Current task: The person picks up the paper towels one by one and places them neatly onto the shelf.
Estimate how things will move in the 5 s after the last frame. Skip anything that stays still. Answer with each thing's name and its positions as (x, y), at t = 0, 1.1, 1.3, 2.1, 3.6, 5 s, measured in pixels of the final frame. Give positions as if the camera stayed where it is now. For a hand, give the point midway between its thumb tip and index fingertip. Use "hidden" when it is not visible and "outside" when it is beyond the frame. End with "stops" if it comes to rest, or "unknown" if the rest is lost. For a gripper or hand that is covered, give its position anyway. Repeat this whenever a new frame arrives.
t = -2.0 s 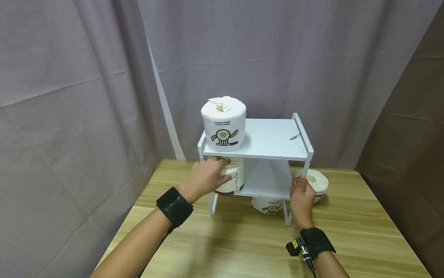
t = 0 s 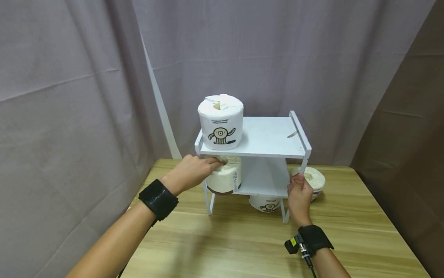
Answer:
left hand: (224, 167) (233, 171) (234, 171) (236, 165) (239, 167) (223, 167)

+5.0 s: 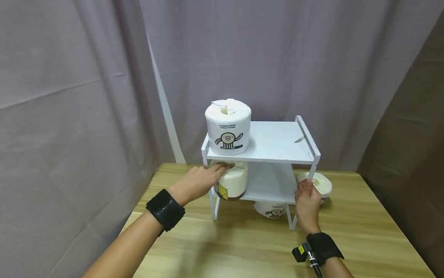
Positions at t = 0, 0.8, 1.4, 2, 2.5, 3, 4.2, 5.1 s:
left hand: (229, 172) (234, 170) (240, 169) (243, 166) (244, 166) (241, 169) (222, 174) (217, 170)

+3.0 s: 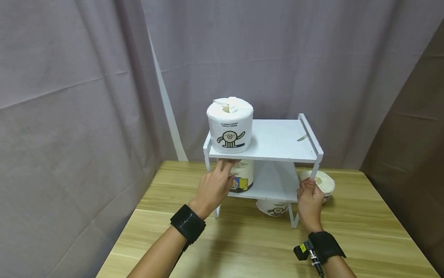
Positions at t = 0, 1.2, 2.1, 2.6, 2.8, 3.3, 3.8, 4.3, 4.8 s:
left hand: (243, 168) (223, 173) (219, 169) (217, 172) stops
right hand: (313, 183) (313, 183) (313, 183) (313, 185) (312, 186) (312, 186) (312, 187) (308, 188) (313, 195)

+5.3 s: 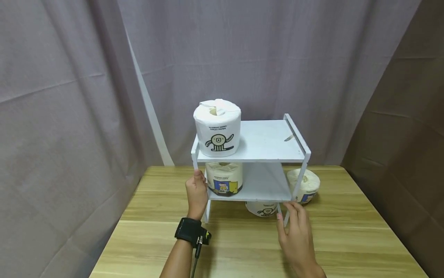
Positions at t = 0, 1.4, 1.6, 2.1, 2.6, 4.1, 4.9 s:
white paper roll with cartoon print: (262, 205) (262, 205) (262, 205) (263, 204) (263, 205) (261, 211) (262, 218)
right hand: (288, 209) (268, 210) (266, 208) (264, 201) (263, 199) (267, 207) (268, 214)

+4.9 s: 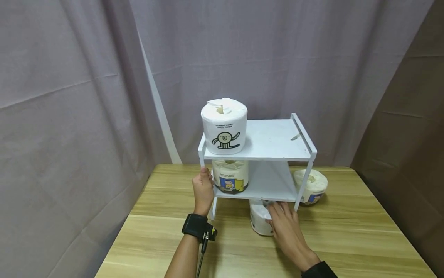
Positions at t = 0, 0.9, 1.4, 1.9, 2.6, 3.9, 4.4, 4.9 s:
white paper roll with cartoon print: (267, 216) (272, 224) (276, 227) (276, 228) (276, 224) (275, 197) (272, 186) (272, 181)
right hand: (274, 213) (280, 228) (285, 231) (287, 232) (287, 228) (286, 203) (282, 189) (280, 180)

